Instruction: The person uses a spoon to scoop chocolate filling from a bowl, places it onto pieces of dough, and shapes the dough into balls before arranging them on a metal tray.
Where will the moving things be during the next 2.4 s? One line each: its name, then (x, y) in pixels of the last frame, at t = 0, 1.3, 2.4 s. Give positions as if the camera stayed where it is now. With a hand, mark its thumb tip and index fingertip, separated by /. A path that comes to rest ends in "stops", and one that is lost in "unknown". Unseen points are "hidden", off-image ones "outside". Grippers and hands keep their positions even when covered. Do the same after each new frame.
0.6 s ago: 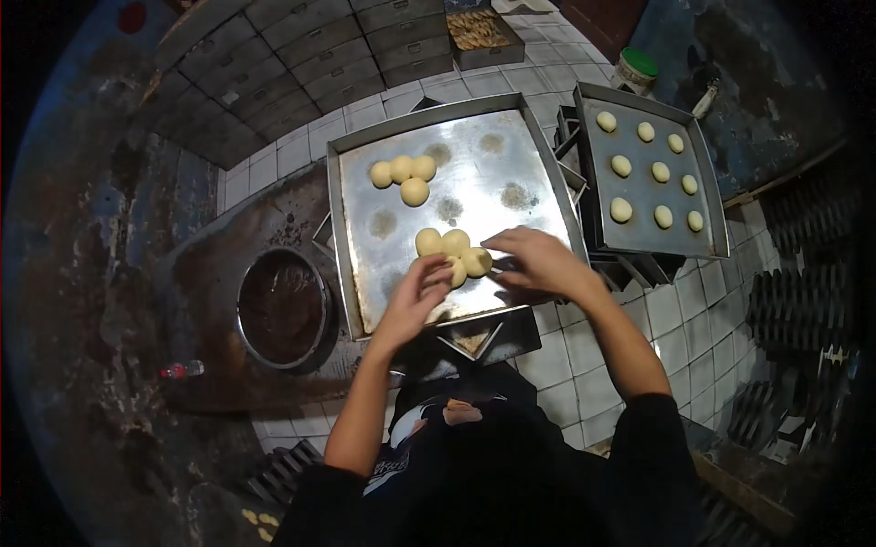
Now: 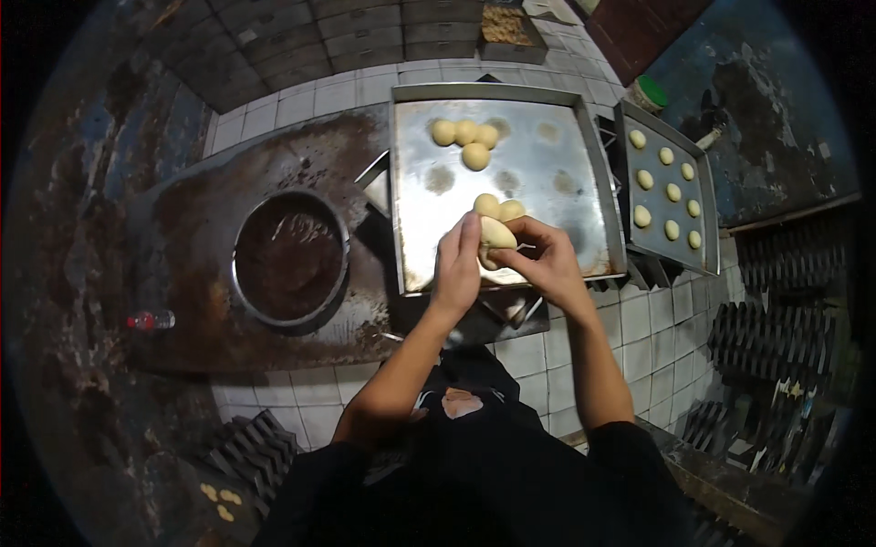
pale yellow dough piece: (497, 234) (297, 339) (254, 356)
chocolate-coated spoon: hidden (395, 347) (314, 294)
left hand: (469, 215)/(491, 229) (311, 344)/(300, 326) (264, 354)/(256, 347)
right hand: (497, 256)/(494, 239) (400, 347)/(401, 339) (325, 293)/(320, 293)

